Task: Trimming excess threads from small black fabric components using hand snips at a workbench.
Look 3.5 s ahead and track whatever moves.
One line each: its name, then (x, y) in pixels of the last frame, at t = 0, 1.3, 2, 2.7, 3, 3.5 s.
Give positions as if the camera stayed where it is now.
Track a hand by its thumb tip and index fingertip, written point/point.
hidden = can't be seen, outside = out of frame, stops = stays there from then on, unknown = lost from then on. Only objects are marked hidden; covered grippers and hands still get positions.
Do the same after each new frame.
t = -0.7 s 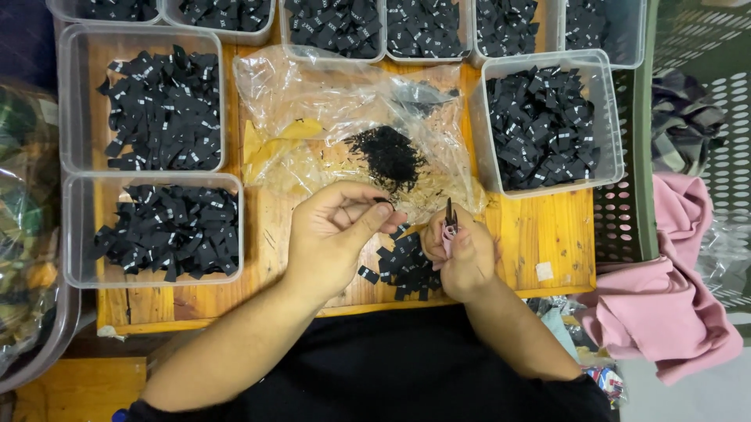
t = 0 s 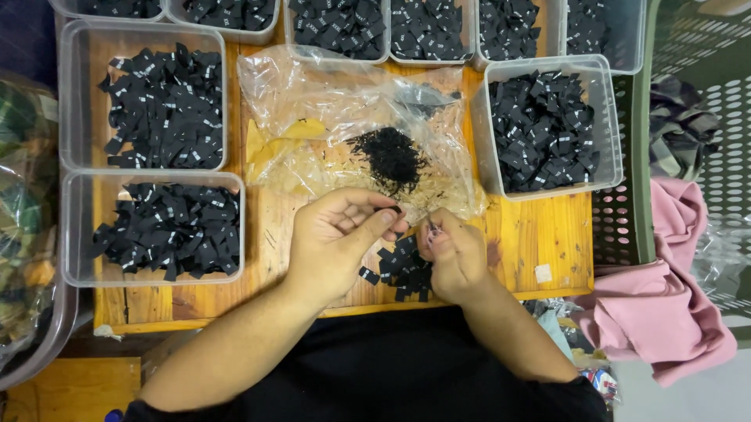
pink-handled thread snips: (433, 234) (418, 233) (415, 229) (446, 218) (419, 231) (414, 235)
small black fabric label: (391, 210) (403, 226) (406, 224) (397, 220) (397, 229) (401, 232)
left hand: (391, 215)/(391, 201) (402, 226)/(405, 218) (402, 226)/(404, 218) (378, 218)/(400, 210) (388, 232)/(394, 221) (395, 234)/(398, 225)
right hand: (440, 231)/(421, 247) (421, 233)/(407, 243) (422, 230)/(413, 244) (459, 222)/(433, 239) (430, 233)/(418, 248) (413, 241)/(407, 239)

